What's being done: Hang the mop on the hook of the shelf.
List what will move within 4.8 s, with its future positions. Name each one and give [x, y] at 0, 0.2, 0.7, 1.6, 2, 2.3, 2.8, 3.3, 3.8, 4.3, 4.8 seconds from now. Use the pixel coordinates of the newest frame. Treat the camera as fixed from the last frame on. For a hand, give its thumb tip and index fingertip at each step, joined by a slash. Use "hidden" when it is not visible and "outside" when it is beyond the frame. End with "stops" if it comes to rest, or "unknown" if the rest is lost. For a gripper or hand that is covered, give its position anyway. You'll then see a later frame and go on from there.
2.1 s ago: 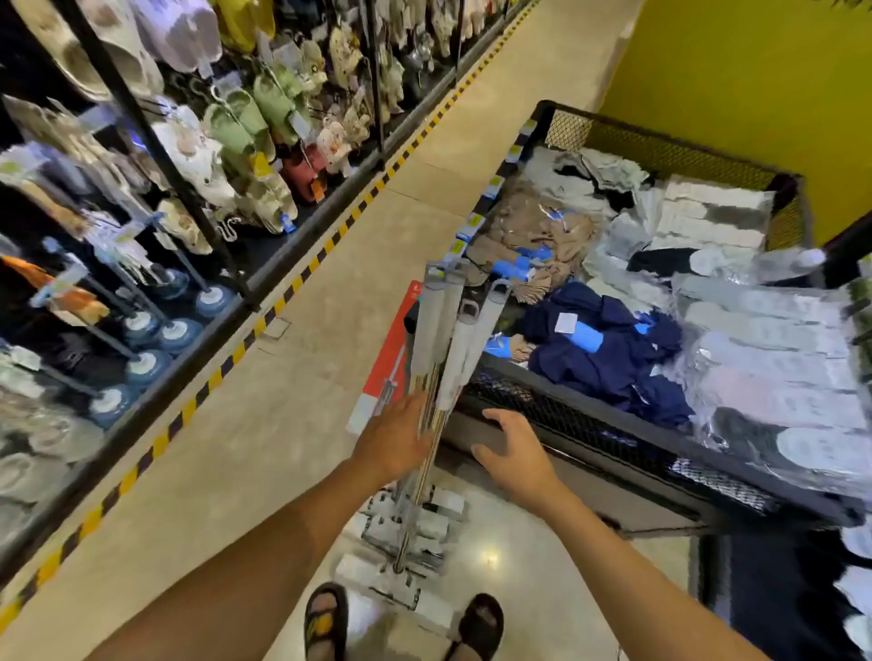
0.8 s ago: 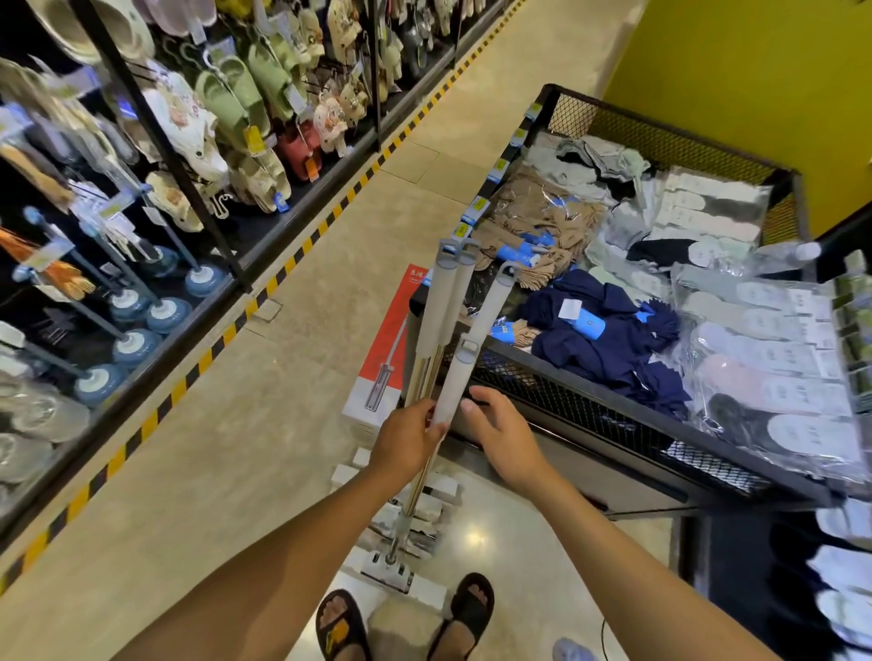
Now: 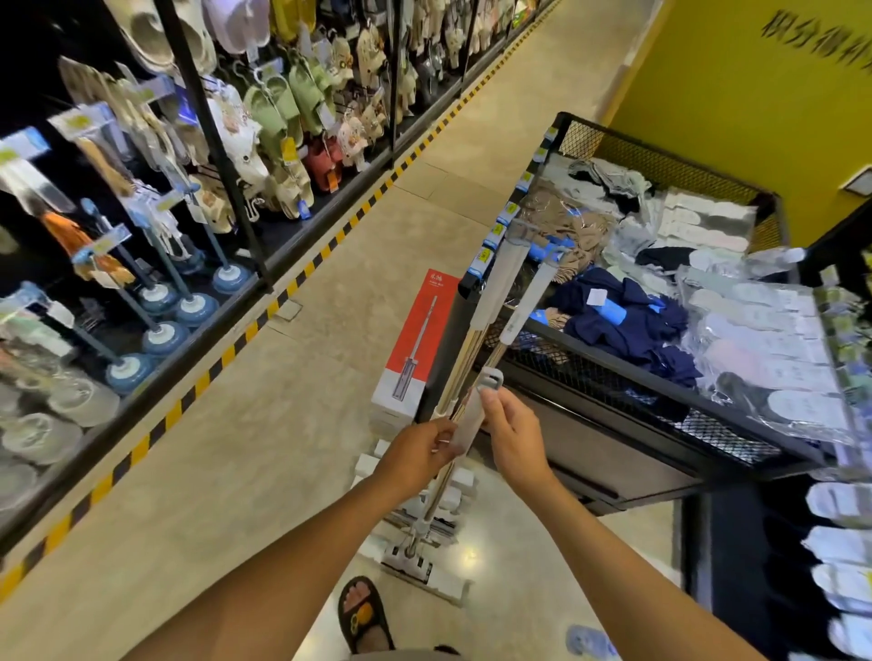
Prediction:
white sponge mop with steel pole: [439, 488] [443, 510] [441, 628] outside hidden hidden hidden hidden hidden hidden hidden
left hand: [464, 447]/[461, 428] [462, 468]/[458, 447] [433, 554]/[437, 528] outside unknown
right hand: [483, 384]/[474, 412] [482, 411]/[473, 437] [442, 525]/[468, 563] unknown

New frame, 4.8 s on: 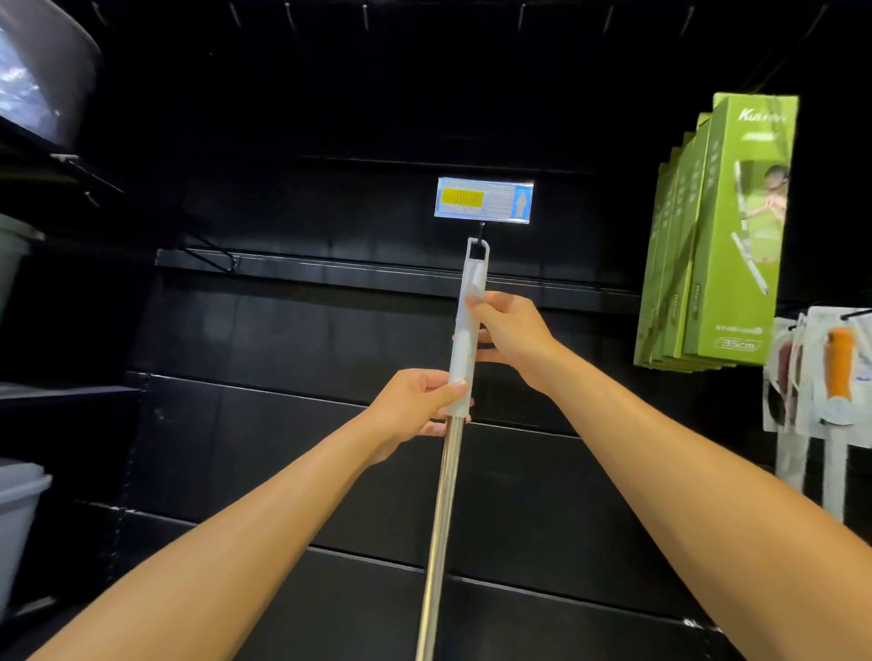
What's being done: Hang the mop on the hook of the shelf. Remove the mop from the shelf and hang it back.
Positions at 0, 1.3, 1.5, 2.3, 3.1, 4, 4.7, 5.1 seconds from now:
white sponge mop with steel pole: [436, 566] [451, 508] stops
left hand: [463, 379]/[472, 386] [469, 388]/[472, 387] [470, 391]/[470, 385] outside outside unknown
right hand: [468, 298]/[467, 298] [473, 333]/[470, 332] [473, 337]/[470, 339] outside outside unknown

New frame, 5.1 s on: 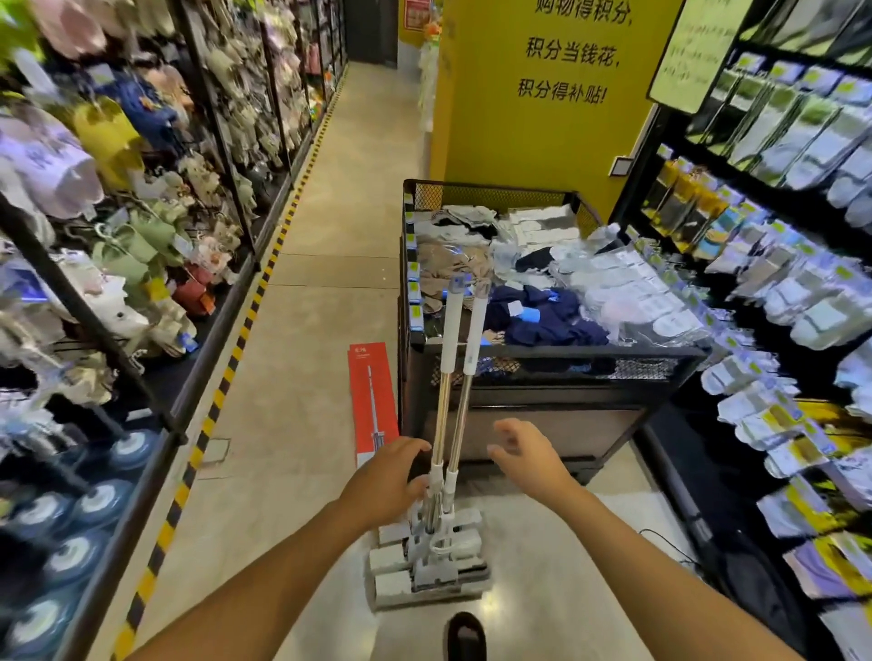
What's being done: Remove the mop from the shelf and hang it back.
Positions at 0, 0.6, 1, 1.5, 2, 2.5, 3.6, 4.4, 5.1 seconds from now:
white sponge mop with steel pole: [459, 425] [460, 420] [461, 429] [466, 467] [455, 487] [402, 571] hidden hidden hidden
left hand: [433, 475]/[430, 444] [446, 408]/[439, 389] [453, 398]/[446, 382] [500, 378]/[491, 368] [484, 400]/[491, 382] [390, 501]/[390, 474] unknown
right hand: [489, 449]/[494, 425] [485, 299]/[484, 281] [483, 295]/[473, 295] [510, 332]/[498, 333] [487, 454]/[481, 447] [397, 547]/[415, 543] unknown

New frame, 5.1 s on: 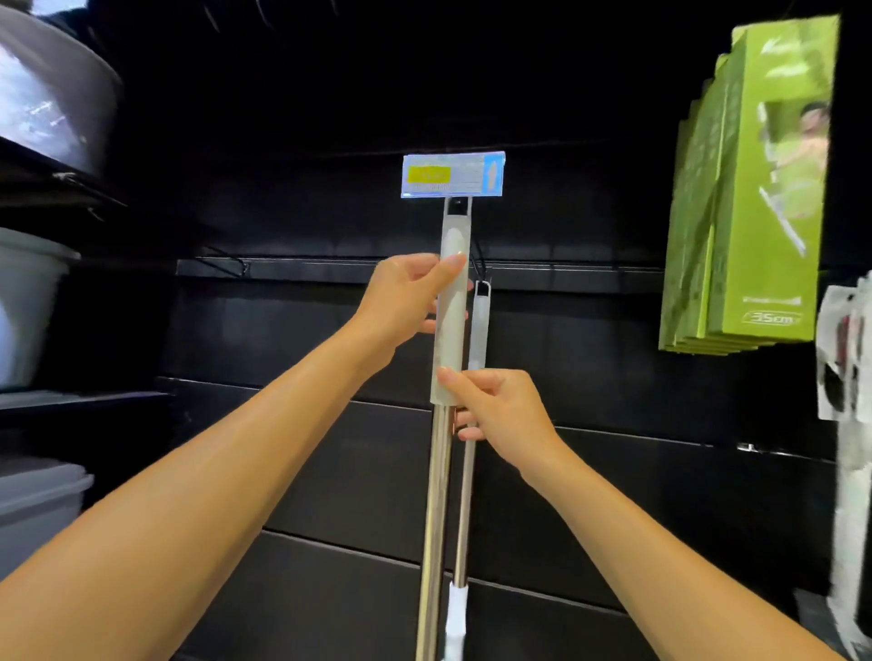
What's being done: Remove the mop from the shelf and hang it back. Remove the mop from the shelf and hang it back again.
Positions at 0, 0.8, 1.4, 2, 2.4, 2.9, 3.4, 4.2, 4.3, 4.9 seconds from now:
white sponge mop with steel pole: [433, 545] [448, 503] [460, 503] [468, 477] stops
left hand: [455, 252]/[468, 271] [473, 306]/[472, 316] [478, 317]/[469, 312] [512, 500]/[506, 480] outside unknown
right hand: [440, 367]/[436, 382] [460, 380]/[460, 393] [470, 385]/[478, 389] [530, 556]/[530, 550] outside unknown

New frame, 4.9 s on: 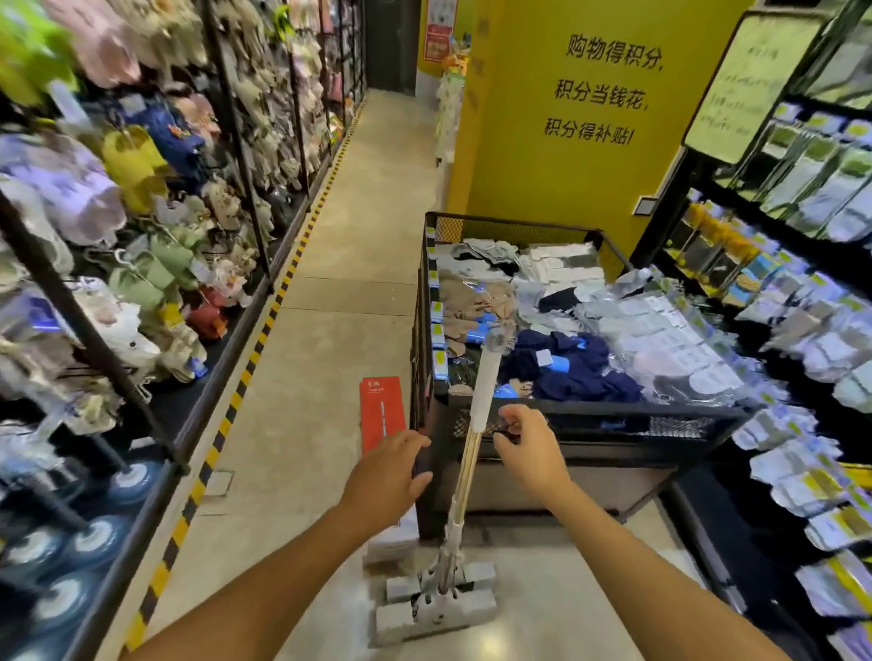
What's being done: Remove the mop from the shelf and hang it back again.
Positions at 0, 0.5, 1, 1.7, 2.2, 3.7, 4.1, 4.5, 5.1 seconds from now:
white sponge mop with steel pole: [465, 477] [469, 476] [471, 510] [438, 529] outside hidden hidden hidden hidden
left hand: [434, 473]/[429, 441] [481, 408]/[467, 385] [501, 427]/[500, 409] [434, 447]/[428, 423] outside/[284, 636] unknown
right hand: [496, 437]/[497, 414] [517, 355]/[498, 331] [532, 437]/[508, 399] [447, 477]/[439, 479] outside unknown

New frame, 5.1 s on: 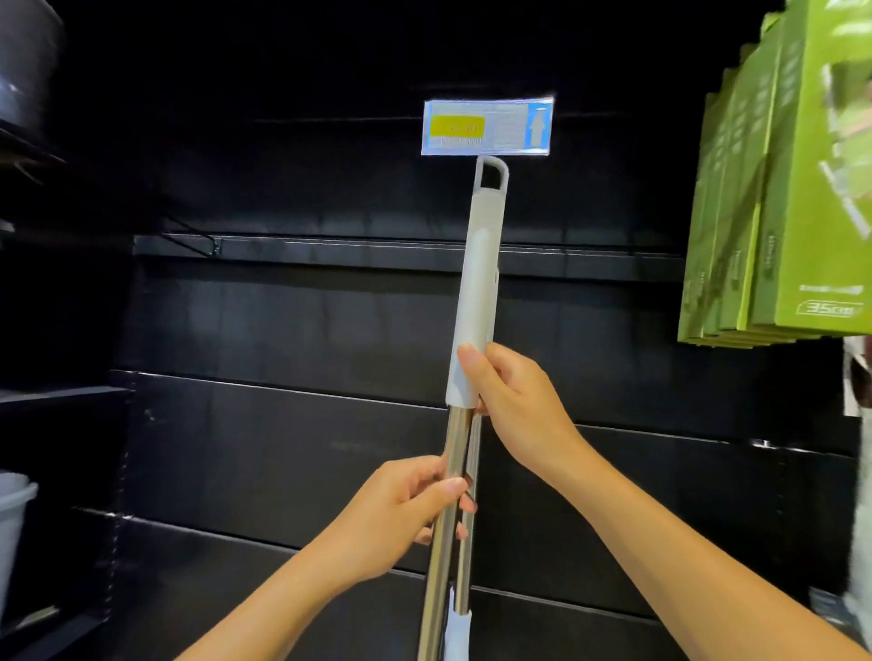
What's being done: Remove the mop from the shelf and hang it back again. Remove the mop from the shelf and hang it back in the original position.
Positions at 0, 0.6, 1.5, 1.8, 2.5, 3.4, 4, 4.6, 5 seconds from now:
white sponge mop with steel pole: [439, 572] [463, 542] [461, 562] [463, 546] [463, 546] hidden hidden hidden hidden
left hand: [458, 474]/[472, 492] [475, 464]/[481, 467] [467, 487]/[465, 463] [462, 617]/[462, 593] outside unknown
right hand: [462, 345]/[458, 381] [474, 358]/[475, 394] [476, 427]/[482, 421] [514, 595]/[517, 576] outside unknown

